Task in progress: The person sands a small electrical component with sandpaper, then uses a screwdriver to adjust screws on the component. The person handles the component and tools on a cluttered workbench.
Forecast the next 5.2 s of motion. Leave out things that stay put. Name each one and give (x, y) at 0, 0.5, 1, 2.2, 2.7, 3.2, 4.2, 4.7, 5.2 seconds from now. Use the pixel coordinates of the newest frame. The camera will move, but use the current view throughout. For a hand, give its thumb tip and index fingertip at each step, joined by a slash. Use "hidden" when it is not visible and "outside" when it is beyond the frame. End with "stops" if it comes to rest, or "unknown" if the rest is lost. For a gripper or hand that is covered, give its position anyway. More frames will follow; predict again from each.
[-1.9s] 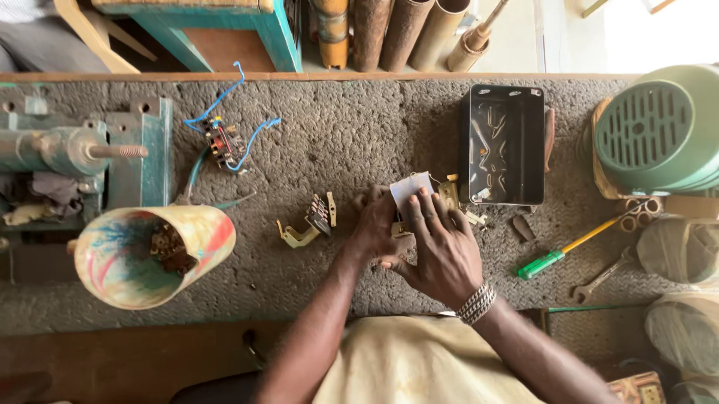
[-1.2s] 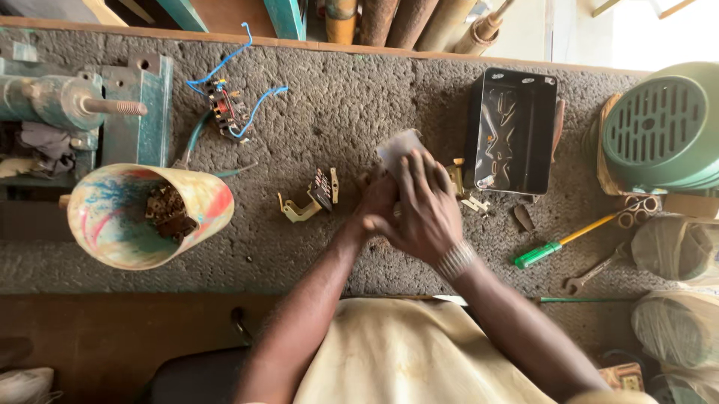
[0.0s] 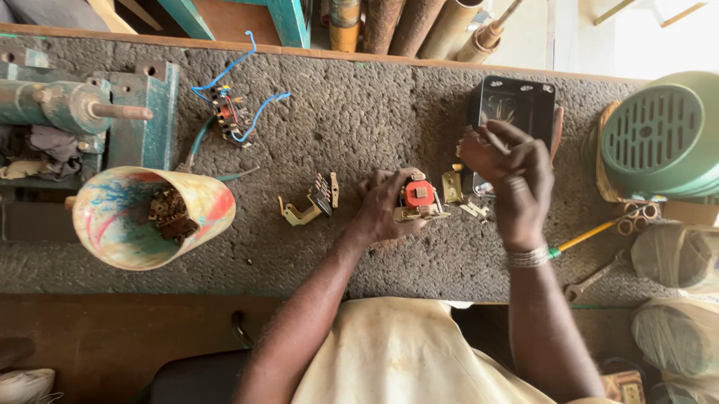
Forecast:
grey-backed sandpaper piece: (476, 149) (407, 197) (407, 195) (410, 207) (401, 175) (413, 219) (415, 210) (398, 178) (408, 167)
electrical contactor with red coil: (419, 198) (408, 187) (407, 213) (416, 188) (415, 192) (415, 197) (418, 187) (402, 208) (409, 205)
left hand: (419, 220)/(414, 174) (429, 218)/(424, 181) (424, 234)/(420, 183) (429, 217)/(423, 170) (430, 209)/(425, 167) (422, 218)/(421, 178) (425, 218)/(427, 172) (425, 213)/(421, 174) (418, 205)/(419, 188)
right hand: (498, 169)/(509, 166) (400, 227)/(421, 172) (389, 244)/(425, 184) (386, 243)/(425, 181) (387, 221)/(418, 163) (389, 250)/(427, 188) (389, 254)/(425, 181) (382, 242)/(414, 173) (406, 222)/(421, 186)

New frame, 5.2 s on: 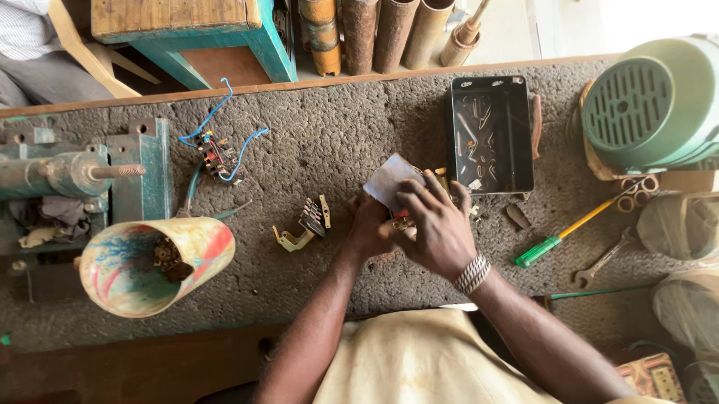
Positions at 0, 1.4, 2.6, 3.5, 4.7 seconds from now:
grey-backed sandpaper piece: (391, 182) (382, 207) (387, 181) (421, 192) (408, 209)
left hand: (409, 217)/(408, 200) (413, 225)/(408, 189) (415, 226)/(408, 191) (414, 233)/(399, 189) (417, 235)/(399, 186)
right hand: (397, 236)/(406, 199) (367, 239)/(380, 184) (379, 245)/(387, 195) (437, 217)/(428, 210) (396, 252)/(409, 202)

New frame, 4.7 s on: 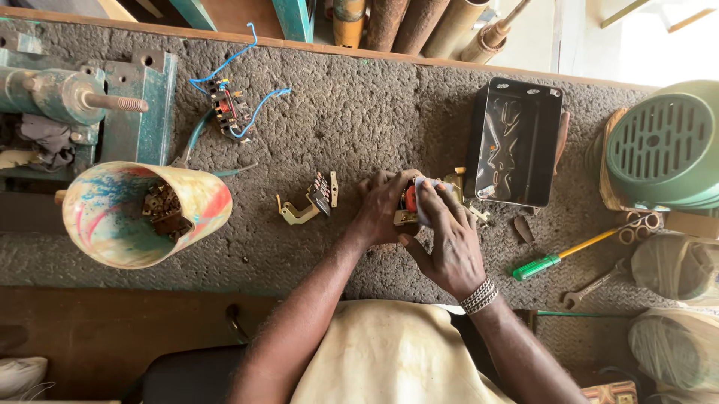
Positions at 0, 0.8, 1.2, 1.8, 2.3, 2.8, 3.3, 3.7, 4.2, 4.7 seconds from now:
grey-backed sandpaper piece: (425, 200) (432, 166) (430, 166) (437, 179) (421, 161) (426, 182) (396, 174) (412, 170) (428, 180) (432, 192)
right hand: (405, 241)/(428, 193) (398, 226)/(419, 171) (387, 228)/(416, 169) (394, 229)/(420, 171) (389, 231)/(406, 183) (393, 244)/(416, 193) (399, 181)/(396, 166) (424, 180)/(415, 169) (402, 215)/(416, 169) (401, 233)/(421, 180)

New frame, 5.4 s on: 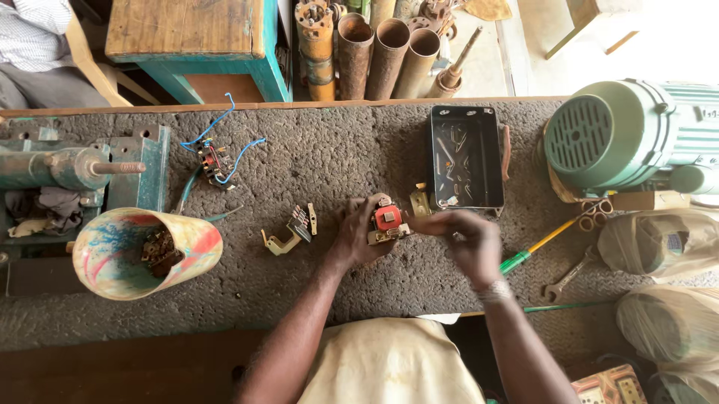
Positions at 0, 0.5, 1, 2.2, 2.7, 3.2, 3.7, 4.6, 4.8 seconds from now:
grey-backed sandpaper piece: (427, 224) (509, 220) (506, 229) (514, 225) stops
electrical contactor with red coil: (388, 220) (405, 219) (421, 220) (425, 254) (433, 250) (428, 266) (412, 244) (397, 224) (395, 217)
left hand: (393, 242)/(382, 195) (409, 237)/(404, 188) (419, 247)/(428, 186) (471, 302)/(469, 280) (444, 291)/(467, 290) (437, 328)/(400, 214) (422, 313)/(378, 207) (397, 248)/(374, 204) (395, 235)/(364, 196)
right hand: (440, 232)/(435, 222) (514, 233)/(521, 227) (511, 237)/(516, 232) (441, 340)/(461, 244) (451, 320)/(469, 245) (436, 315)/(457, 261) (418, 290)/(431, 234) (406, 242)/(418, 219) (394, 236)/(403, 217)

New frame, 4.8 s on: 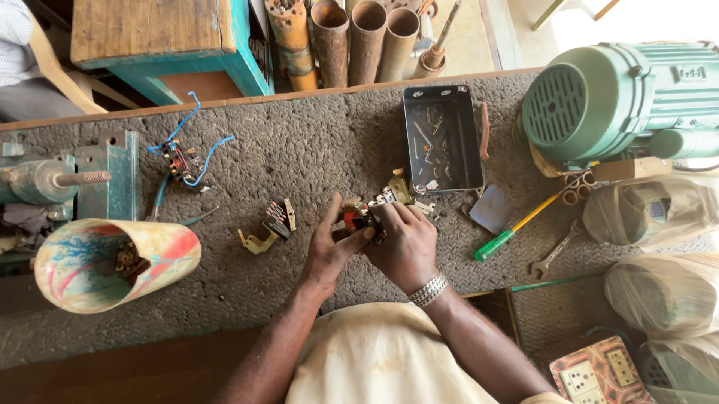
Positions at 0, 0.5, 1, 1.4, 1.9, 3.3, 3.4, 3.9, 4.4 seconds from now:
electrical contactor with red coil: (368, 215) (353, 193) (346, 197) (368, 220) (371, 217) (377, 220) (377, 220) (375, 225) (373, 226)
green-handled yellow screwdriver: (526, 220) (526, 220) (532, 217) (559, 218) (395, 214) (279, 244) (287, 237) (311, 226) (353, 219)
left hand: (369, 234)/(340, 196) (340, 196)/(344, 198) (331, 194)/(340, 191) (352, 221)/(360, 214) (355, 224)/(357, 214) (355, 227)/(360, 208) stops
right hand: (368, 235)/(374, 215) (435, 237)/(451, 218) (491, 253)/(499, 237) (718, 258)/(695, 222) (517, 216)/(502, 172) (343, 206)/(342, 206) (347, 182)/(345, 188) (376, 172)/(371, 183) (427, 146)/(415, 165)

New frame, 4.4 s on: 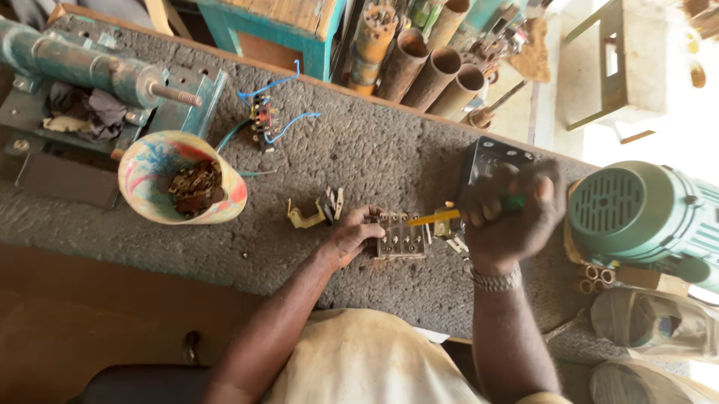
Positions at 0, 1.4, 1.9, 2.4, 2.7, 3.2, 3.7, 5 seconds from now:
green-handled yellow screwdriver: (454, 214) (456, 209) (453, 198) (465, 200) (452, 199) (443, 195) (496, 208) (473, 224)
left hand: (382, 229)/(390, 215) (391, 224)/(399, 214) (392, 223)/(397, 214) (392, 223)/(397, 214) (393, 225)/(398, 216) (388, 222)/(395, 211) (392, 227)/(394, 214) (401, 232)/(408, 213)
right hand: (550, 174)/(521, 188) (510, 196)/(474, 185) (529, 172)/(486, 184) (542, 167)/(517, 190) (508, 151)/(490, 175) (527, 164)/(498, 178) (614, 189)/(556, 203) (569, 219)/(520, 228)

